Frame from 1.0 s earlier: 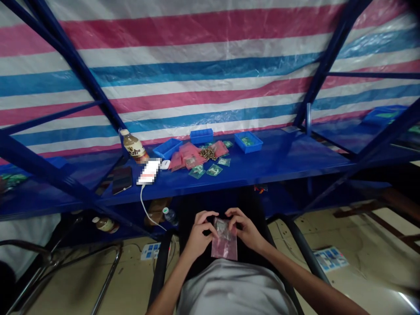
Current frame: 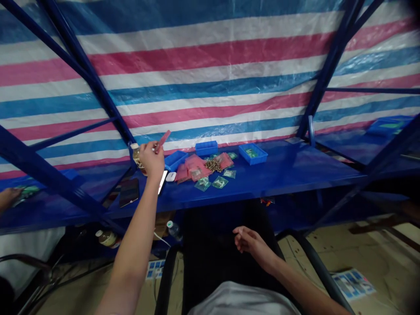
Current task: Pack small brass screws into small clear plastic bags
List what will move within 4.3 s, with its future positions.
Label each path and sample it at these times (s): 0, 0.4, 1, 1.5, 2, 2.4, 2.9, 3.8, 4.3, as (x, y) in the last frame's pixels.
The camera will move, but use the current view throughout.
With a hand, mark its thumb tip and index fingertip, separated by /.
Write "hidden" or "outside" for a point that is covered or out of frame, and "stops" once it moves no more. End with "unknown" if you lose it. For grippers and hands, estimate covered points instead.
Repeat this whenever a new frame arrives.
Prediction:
pink translucent plastic bag: (162, 141) (166, 147) (172, 155) (176, 161) stops
pink translucent plastic bag: (198, 172) (198, 172) (198, 172) (201, 169) (228, 234) (231, 250) (233, 254) (227, 247) (231, 258)
left hand: (162, 148)/(159, 144) (174, 167)/(171, 167) (189, 164)/(185, 161) (200, 162)/(198, 165) (212, 225)/(219, 228) (221, 240)/(231, 245) (236, 264)/(235, 260) (230, 253)/(230, 251) (225, 257)/(230, 254)
right hand: (240, 231)/(235, 234) (244, 227)/(238, 233) (243, 230)/(239, 234) (241, 232)/(238, 238) (238, 239)/(234, 245) (234, 247)/(228, 246) (232, 251)/(230, 253) (236, 252)/(231, 251) (235, 256)/(237, 254)

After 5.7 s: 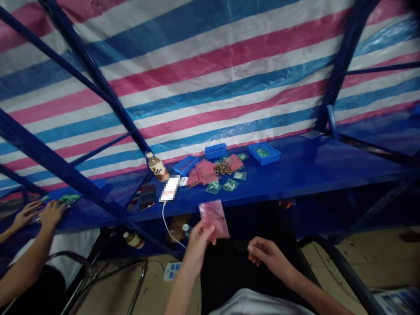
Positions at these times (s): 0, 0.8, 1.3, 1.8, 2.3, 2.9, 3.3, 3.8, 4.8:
pink translucent plastic bag: (214, 220) (195, 182) (187, 165) stops
pink translucent plastic bag: (194, 178) (194, 178) (197, 174) (190, 182) (246, 254) (240, 251) (238, 246) (238, 238) (245, 231)
left hand: (214, 225)/(214, 226) (188, 168)/(187, 168) (199, 180)/(197, 179) (181, 179)/(184, 181) (234, 238)/(236, 240) (240, 248)/(237, 250) (234, 238)/(235, 243) (237, 242)/(238, 245) (224, 230)/(233, 237)
right hand: (249, 247)/(250, 254) (252, 239)/(253, 249) (251, 242)/(252, 252) (253, 238)/(254, 246) (248, 258)/(242, 252) (248, 252)/(247, 254) (247, 253)/(244, 258) (249, 245)/(246, 254) (254, 239)/(250, 245)

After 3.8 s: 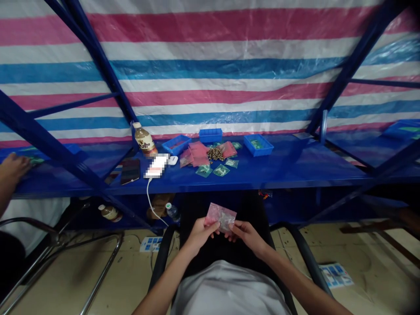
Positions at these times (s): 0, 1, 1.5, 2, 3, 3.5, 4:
pink translucent plastic bag: (221, 219) (229, 213) (260, 161) (192, 70) (174, 119) (169, 132) (176, 141)
left hand: (220, 222)/(220, 225) (208, 210)/(215, 218) (207, 212)/(213, 221) (206, 216)/(210, 225) (183, 142)/(180, 138) (169, 132)/(168, 131) (173, 142)/(174, 139)
right hand: (231, 225)/(226, 233) (236, 220)/(231, 225) (265, 170)/(263, 165) (196, 96)/(192, 79) (234, 222)/(228, 222) (238, 220)/(232, 221) (235, 222)/(232, 226)

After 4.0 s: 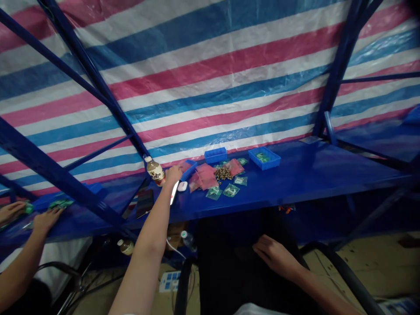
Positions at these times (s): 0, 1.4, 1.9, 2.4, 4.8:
left hand: (181, 169)/(182, 166) (196, 257)/(193, 269) (201, 220)/(200, 223) (195, 241)/(193, 247) unknown
right hand: (256, 248)/(254, 254) (302, 242)/(305, 243) (291, 221)/(289, 215) (295, 224)/(300, 229) (311, 241)/(313, 241)

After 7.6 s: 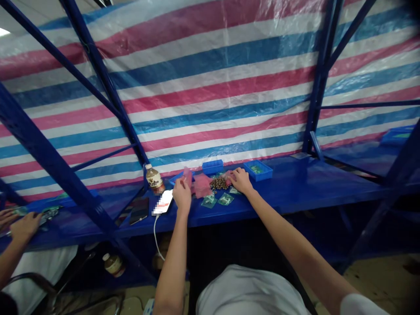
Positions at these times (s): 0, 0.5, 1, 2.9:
pink translucent plastic bag: (188, 178) (202, 184) (203, 184) (195, 183)
left hand: (187, 182)/(187, 180) (194, 186)/(195, 185) (194, 186)/(195, 184) (191, 187)/(189, 189)

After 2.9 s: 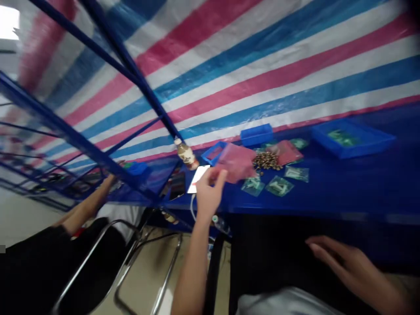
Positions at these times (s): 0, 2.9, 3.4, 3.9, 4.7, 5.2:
pink translucent plastic bag: (234, 163) (241, 158) stops

